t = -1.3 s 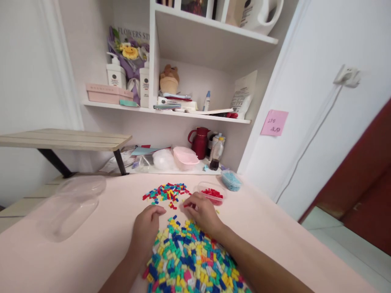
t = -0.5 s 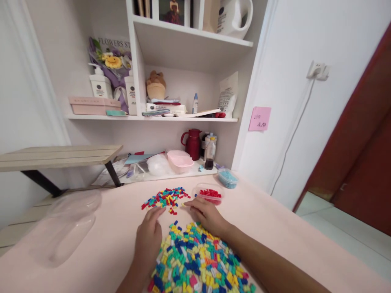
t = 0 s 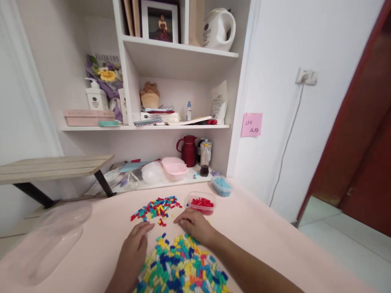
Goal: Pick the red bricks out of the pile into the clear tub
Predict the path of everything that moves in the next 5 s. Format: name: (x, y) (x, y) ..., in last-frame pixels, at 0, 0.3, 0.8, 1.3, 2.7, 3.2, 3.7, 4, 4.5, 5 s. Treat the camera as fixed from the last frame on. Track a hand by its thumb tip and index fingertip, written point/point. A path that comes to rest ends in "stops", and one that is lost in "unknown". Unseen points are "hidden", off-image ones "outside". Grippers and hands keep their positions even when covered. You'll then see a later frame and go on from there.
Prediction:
small bunch of red bricks: (162, 224) (162, 224) (162, 224) (162, 224) (162, 224) (162, 223) (169, 227) (170, 228) (172, 227) (191, 194)
left hand: (145, 235)/(154, 227) (147, 235)/(154, 229) (147, 239)/(154, 232) (146, 240)/(158, 235) (145, 240)/(157, 236) (145, 242)/(159, 238) (146, 241)/(159, 239) stops
right hand: (181, 222)/(174, 224) (180, 227)/(173, 229) (182, 224)/(174, 228) (176, 226)/(171, 226) (182, 202)/(174, 200) (172, 226)/(160, 224) (172, 227)/(165, 226) (172, 230)/(166, 229) (174, 230)/(170, 229) (194, 196)/(190, 196)

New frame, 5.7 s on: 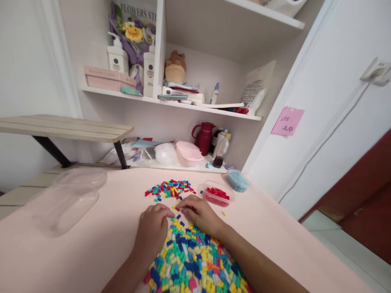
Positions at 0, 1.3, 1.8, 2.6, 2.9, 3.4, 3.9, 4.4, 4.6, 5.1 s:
small red brick: hidden (184, 208) (191, 198) hidden hidden hidden hidden hidden hidden hidden
right hand: (185, 210)/(177, 209) (190, 210)/(182, 209) (194, 200)/(189, 200) (205, 191)/(194, 190) (194, 198)/(186, 192) (193, 200)/(183, 196) (196, 201)/(189, 199) (197, 203)/(192, 201) (196, 202)/(192, 200) (218, 184)/(212, 180)

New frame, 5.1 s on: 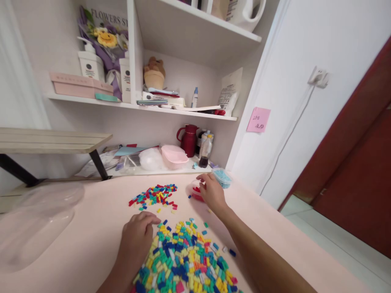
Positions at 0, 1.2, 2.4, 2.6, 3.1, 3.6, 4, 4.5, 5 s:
left hand: (147, 225)/(160, 225) (147, 227)/(161, 226) (148, 225)/(161, 225) (147, 226)/(161, 226) (147, 226)/(161, 225) (147, 227)/(161, 226) (147, 226)/(161, 225) (146, 222)/(155, 220) (143, 223)/(156, 214)
right hand: (203, 185)/(197, 181) (179, 207)/(169, 200) (180, 208)/(175, 209) (182, 200)/(179, 202) (194, 189)/(187, 184) (178, 209)/(174, 210) (180, 207)/(176, 209) (204, 183)/(198, 176) (169, 217)/(165, 200)

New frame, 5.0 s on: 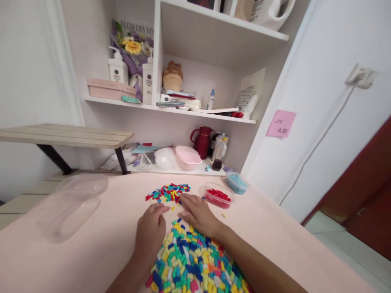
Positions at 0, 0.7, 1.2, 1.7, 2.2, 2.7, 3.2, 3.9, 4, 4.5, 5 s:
small bunch of red bricks: hidden (183, 213) (188, 215) (192, 219) (188, 214) (188, 212) stops
left hand: (159, 217)/(170, 210) (160, 221)/(174, 214) stops
right hand: (182, 215)/(179, 198) (188, 210)/(177, 204) (191, 209)/(182, 210) (192, 213)/(186, 211) stops

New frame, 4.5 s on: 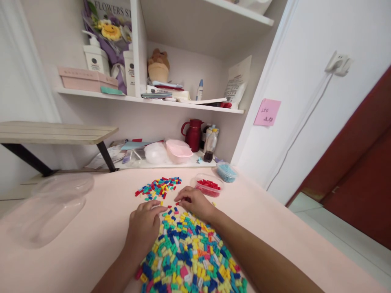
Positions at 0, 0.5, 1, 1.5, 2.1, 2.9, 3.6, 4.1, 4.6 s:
small bunch of red bricks: (178, 203) (181, 202) (178, 201) (205, 176) hidden hidden hidden hidden hidden
left hand: (154, 215)/(168, 209) (154, 215)/(168, 209) (154, 215)/(167, 210) (154, 214)/(167, 210) (154, 216)/(167, 211) (151, 213)/(164, 210) (137, 209)/(144, 205) (151, 213)/(160, 200) (152, 215)/(166, 213)
right hand: (179, 204)/(175, 203) (180, 205)/(177, 204) (182, 202)/(177, 202) (207, 175)/(203, 175) (175, 204)/(167, 202) (177, 208)/(175, 206) (207, 176)/(201, 172) (173, 205)/(166, 197) (169, 207)/(162, 200)

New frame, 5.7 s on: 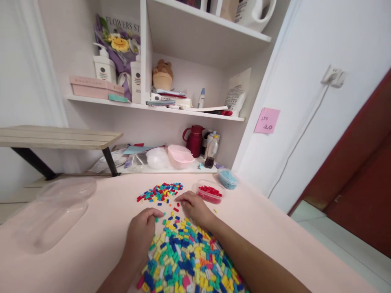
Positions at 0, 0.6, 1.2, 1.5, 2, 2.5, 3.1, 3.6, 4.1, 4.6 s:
small bunch of red bricks: (176, 209) (177, 209) (177, 210) (178, 210) (179, 207) (180, 206) (200, 179) hidden hidden hidden
small red brick: hidden hidden hidden hidden hidden hidden (179, 207) (179, 207) (179, 207) (192, 187)
left hand: (153, 218)/(163, 217) (153, 219)/(162, 217) (153, 220)/(163, 218) (153, 220)/(164, 218) (153, 220)/(164, 219) (153, 221)/(164, 218) (153, 220)/(165, 219) (153, 221)/(165, 220) (154, 221)/(165, 220) (147, 214)/(154, 213)
right hand: (185, 203)/(176, 201) (183, 207)/(177, 208) (182, 208)/(171, 208) (183, 209)/(174, 211) (183, 209)/(179, 209) (183, 205)/(180, 208) (203, 180)/(200, 180) (205, 181)/(200, 173) (182, 207)/(178, 208) (194, 189)/(191, 188)

